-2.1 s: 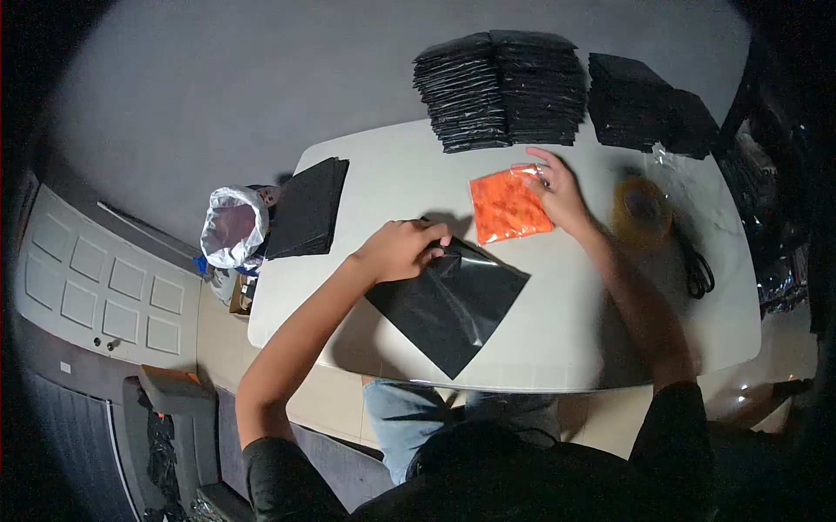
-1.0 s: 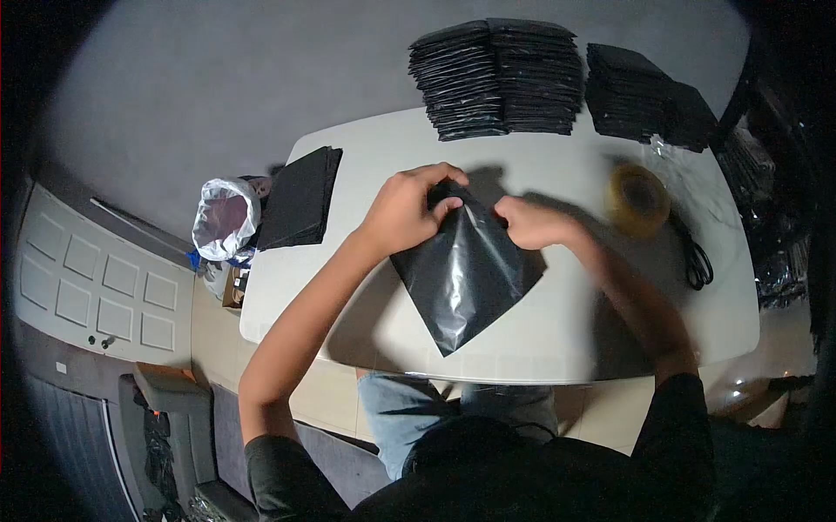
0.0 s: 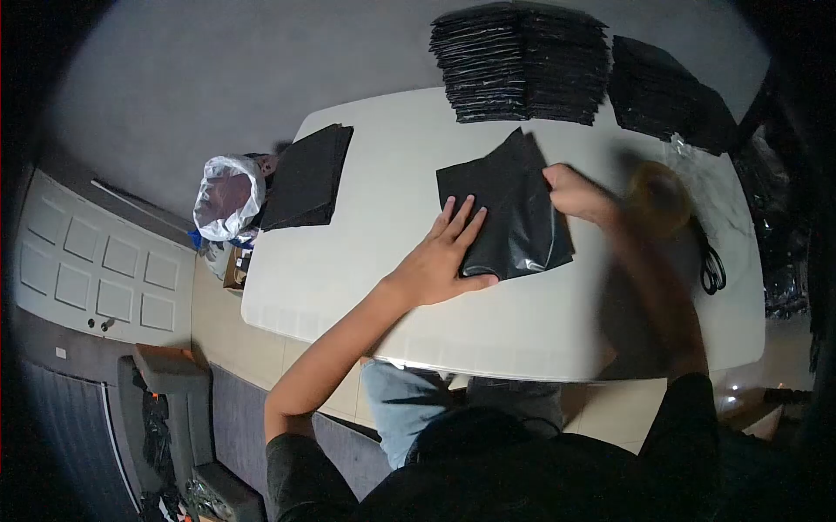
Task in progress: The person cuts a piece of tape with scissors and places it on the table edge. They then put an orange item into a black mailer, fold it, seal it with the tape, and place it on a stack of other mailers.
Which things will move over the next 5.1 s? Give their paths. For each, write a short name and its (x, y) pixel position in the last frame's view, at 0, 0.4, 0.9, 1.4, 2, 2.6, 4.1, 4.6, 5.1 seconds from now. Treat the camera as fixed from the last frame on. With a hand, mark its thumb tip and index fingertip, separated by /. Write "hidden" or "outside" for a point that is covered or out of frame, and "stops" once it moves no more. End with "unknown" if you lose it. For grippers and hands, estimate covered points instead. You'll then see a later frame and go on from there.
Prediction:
black plastic mailer: (504, 213) (502, 217) (502, 214) (498, 227) (491, 228) (492, 228) (461, 252) stops
right hand: (536, 202)/(534, 192) (528, 211)/(522, 204) (545, 209)/(541, 204) (484, 225)/(494, 176) (458, 280)/(454, 233) (457, 296)/(446, 242) (472, 247)/(469, 224) (463, 265)/(460, 218) (471, 252)/(465, 212)

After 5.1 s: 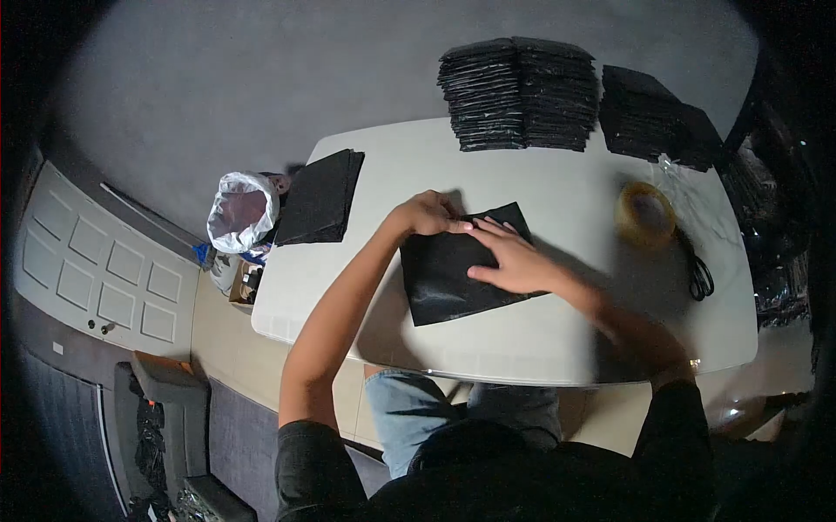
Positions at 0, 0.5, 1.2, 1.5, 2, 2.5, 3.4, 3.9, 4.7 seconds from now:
left hand: (472, 233)/(455, 221) (473, 231)/(461, 217) (464, 242)/(459, 228) (465, 252)/(461, 242) (462, 253)/(468, 242) (438, 247)/(427, 238) (431, 244)/(439, 231) (408, 249)/(428, 238) (434, 246)/(458, 228)
right hand: (473, 268)/(468, 231) (517, 216)/(523, 196) (524, 227)/(530, 218) (518, 225)/(522, 214) (523, 236)/(521, 228) (524, 230)/(515, 227) (526, 239)/(517, 233) (523, 246)/(521, 240) (523, 251)/(515, 247)

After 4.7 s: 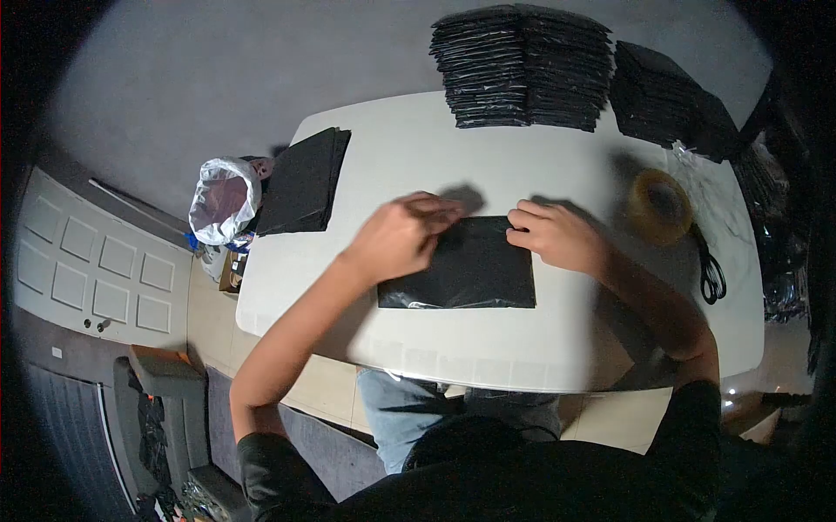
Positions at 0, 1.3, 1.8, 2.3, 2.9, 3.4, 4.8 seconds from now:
black plastic mailer: (457, 264) (458, 263) (455, 264) (441, 267) (440, 267) (455, 261) (459, 264)
piece of clear tape: hidden hidden hidden hidden (257, 328) (228, 313) (494, 231)
left hand: (425, 238)/(453, 217) (450, 252)/(452, 220) (404, 244)/(412, 230) (241, 361)/(251, 358) (239, 338)/(252, 335) (218, 309)/(224, 313) (478, 226)/(475, 232)
right hand: (527, 243)/(518, 238) (503, 277)/(493, 244) (502, 286)/(484, 259) (505, 283)/(484, 258) (505, 285)/(484, 257) (501, 287)/(485, 258) (504, 224)/(503, 226)

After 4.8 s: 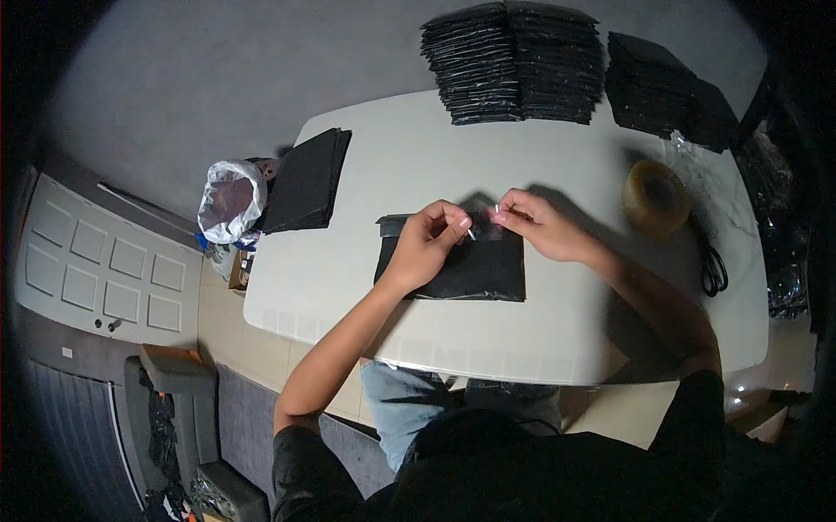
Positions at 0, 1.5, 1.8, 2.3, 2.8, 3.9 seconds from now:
piece of clear tape: (485, 224) (497, 194) (507, 208) (481, 235) (482, 232) (488, 227)
left hand: (468, 219)/(467, 226) (474, 255)/(489, 229) (472, 247)/(499, 227) (458, 251)/(480, 229) (468, 222)/(461, 223) (476, 219)/(463, 216)
right hand: (495, 218)/(495, 220) (519, 225)/(524, 202) (513, 228)/(534, 211) (492, 218)/(502, 225) (494, 220)/(500, 228) (502, 217)/(509, 221)

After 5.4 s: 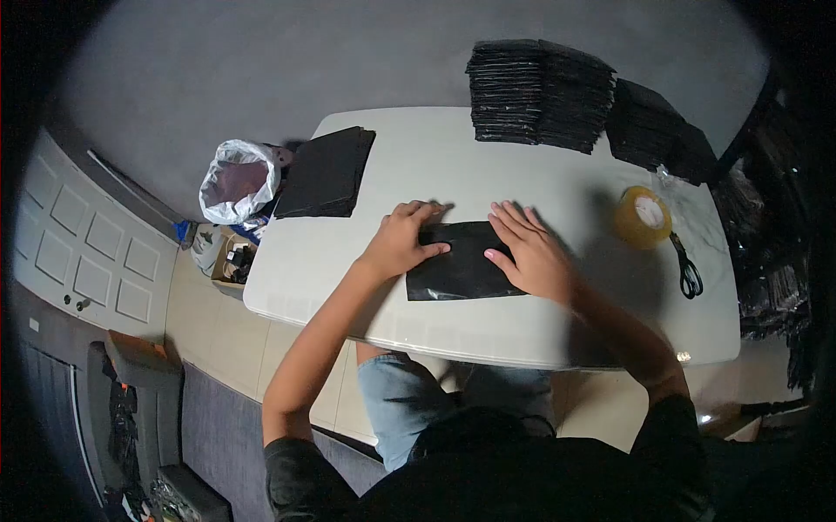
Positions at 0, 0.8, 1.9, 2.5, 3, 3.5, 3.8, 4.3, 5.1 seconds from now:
piece of clear tape: hidden hidden hidden hidden hidden hidden hidden (287, 313) (438, 227)
left hand: (446, 250)/(438, 209) (425, 226)/(432, 213) (418, 231)/(420, 227) (402, 240)/(410, 234) (398, 244)/(406, 236) (277, 344)/(274, 330) (283, 335)/(293, 331) (272, 319)/(279, 319) (426, 228)/(424, 234)
right hand: (491, 255)/(495, 217) (453, 229)/(453, 223) (450, 246)/(448, 234) (453, 254)/(446, 237) (457, 264)/(449, 234) (457, 265)/(446, 233) (456, 265)/(442, 233) (457, 264)/(443, 233) (466, 239)/(452, 221)

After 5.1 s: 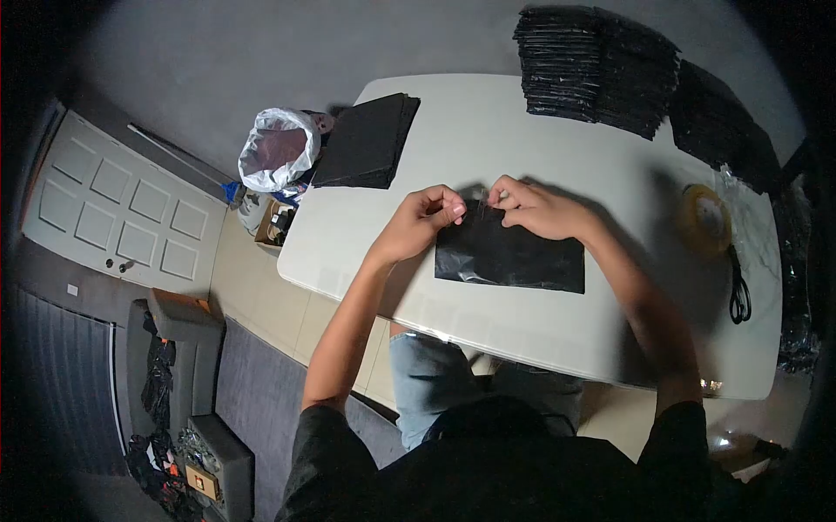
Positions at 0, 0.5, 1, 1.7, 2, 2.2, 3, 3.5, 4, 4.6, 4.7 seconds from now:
black plastic mailer: (509, 248) (510, 248) (509, 245) (510, 243) (510, 243) (507, 245) (512, 215) (561, 224) (559, 231) (557, 257) (558, 257)
piece of clear tape: (477, 209) (481, 215) (479, 220) (476, 224) (473, 226) hidden hidden hidden hidden hidden hidden
left hand: (463, 208)/(462, 215) (465, 204)/(459, 221) (466, 211)/(456, 225) (467, 219)/(436, 225) (444, 217)/(417, 230) (432, 209)/(422, 225) (454, 238)/(445, 240) (538, 208)/(518, 208) (535, 210)/(520, 203) (518, 219)/(542, 210) (517, 219)/(544, 207)
right hand: (508, 224)/(494, 202) (480, 201)/(499, 211) (484, 207)/(499, 211) (491, 216)/(504, 200) (487, 215)/(492, 202) (485, 225)/(483, 207) (520, 178)/(519, 178) (591, 220)/(611, 217) (591, 229)/(613, 223) (599, 230)/(590, 221) (601, 233)/(591, 222)

